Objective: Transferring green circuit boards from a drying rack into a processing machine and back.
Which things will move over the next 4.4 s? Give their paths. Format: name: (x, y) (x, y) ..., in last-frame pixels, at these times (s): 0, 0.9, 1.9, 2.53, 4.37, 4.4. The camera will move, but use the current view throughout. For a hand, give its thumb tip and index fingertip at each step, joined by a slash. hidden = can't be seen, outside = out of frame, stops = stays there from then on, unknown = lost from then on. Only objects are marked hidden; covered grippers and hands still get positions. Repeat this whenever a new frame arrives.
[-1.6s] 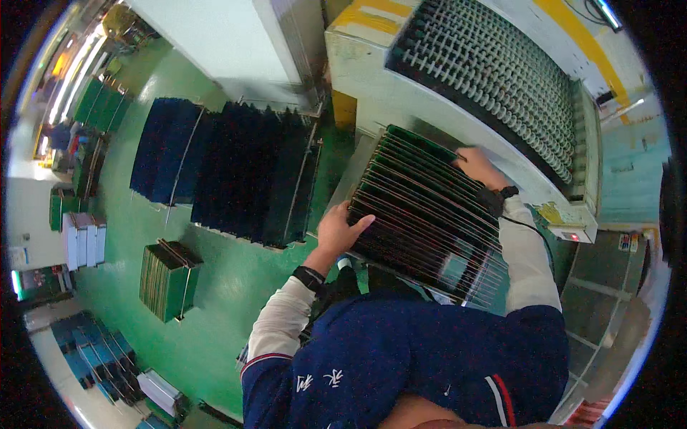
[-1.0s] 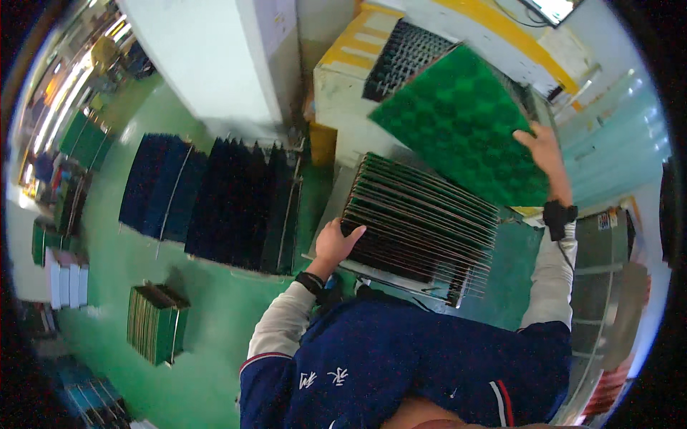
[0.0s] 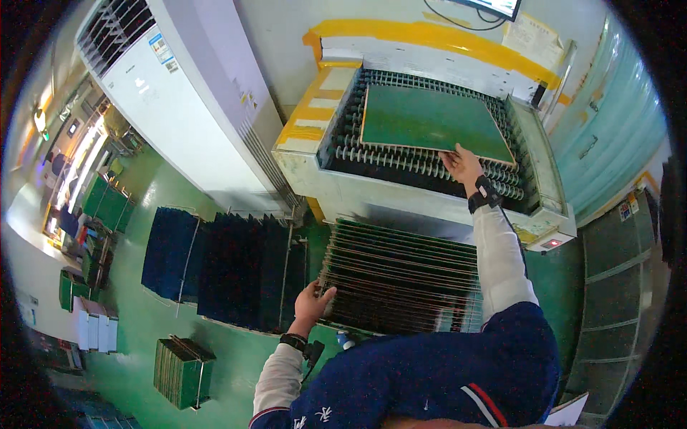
green circuit board: (432, 120) (430, 109) (430, 91) stops
green circuit board: hidden hidden (370, 239) (440, 158) (432, 144) (431, 145)
right hand: (457, 143)/(450, 147) (428, 132)/(433, 119) (410, 229)/(416, 226) (530, 153)/(526, 147) (440, 196)/(433, 204) (441, 196)/(433, 203)

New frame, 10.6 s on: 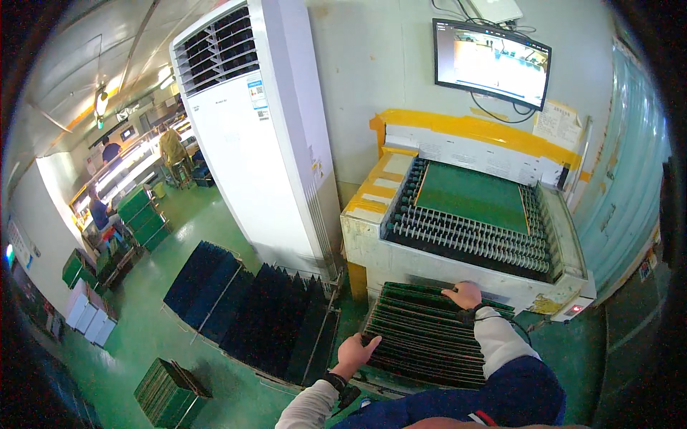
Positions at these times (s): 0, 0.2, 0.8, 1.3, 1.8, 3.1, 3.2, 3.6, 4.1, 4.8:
left hand: (380, 339)/(360, 342) (380, 339)/(361, 342) (395, 348)/(383, 322) (405, 343)/(390, 316) (406, 340)/(393, 315) (395, 345)/(384, 321) (397, 344)/(385, 321) unknown
right hand: (442, 293)/(456, 294) (443, 292)/(456, 297) (444, 291)/(457, 294) (450, 281)/(464, 281) (454, 277)/(465, 279) (443, 292)/(457, 296) stops

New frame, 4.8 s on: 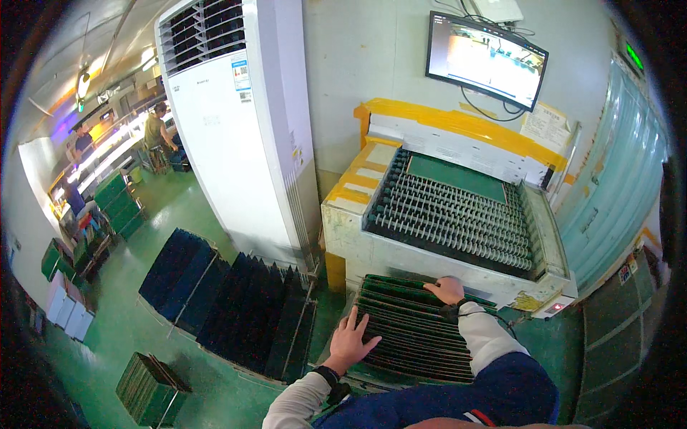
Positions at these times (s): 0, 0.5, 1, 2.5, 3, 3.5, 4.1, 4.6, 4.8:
green circuit board: (416, 284) (416, 284) (415, 284) (491, 201) (469, 217) (472, 206) (469, 198) stops
right hand: (425, 285)/(440, 292) (422, 287)/(437, 291) (431, 282)/(443, 286) (534, 229)/(530, 221) (471, 238)/(468, 242) (466, 235)/(456, 242) (463, 231)/(454, 241) (414, 299)/(420, 299) (417, 295)/(421, 297)

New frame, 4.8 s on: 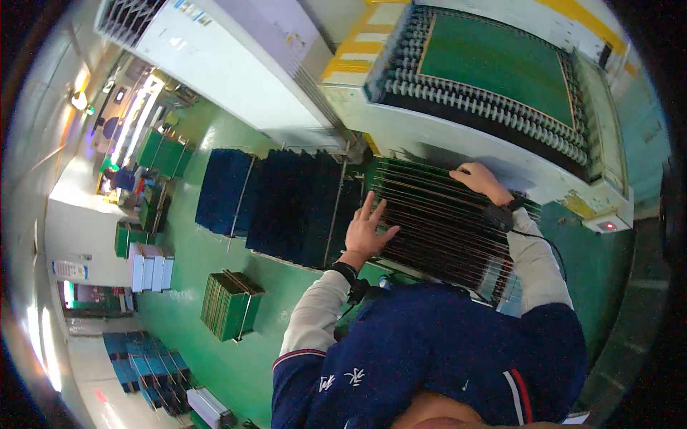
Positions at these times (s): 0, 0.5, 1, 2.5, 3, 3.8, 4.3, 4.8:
right hand: (451, 174)/(458, 175) (453, 176)/(464, 177) (464, 174)/(472, 170) stops

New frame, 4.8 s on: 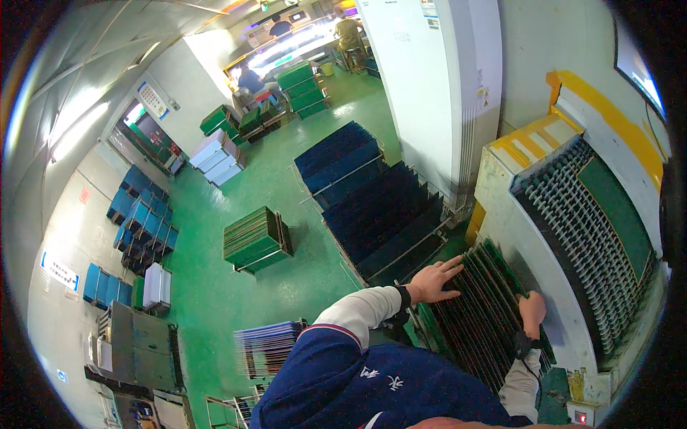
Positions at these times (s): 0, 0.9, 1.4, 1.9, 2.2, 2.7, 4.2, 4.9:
green circuit board: (514, 280) (514, 280) (514, 274) (578, 244) (610, 222) (594, 251) (602, 234) (602, 234)
right hand: (520, 297)/(529, 297) (522, 296)/(532, 294) (522, 296)/(531, 293) (606, 282)/(608, 280) (611, 291)/(615, 283) (575, 287)/(568, 287) (512, 290)/(516, 303) (509, 297)/(515, 302)

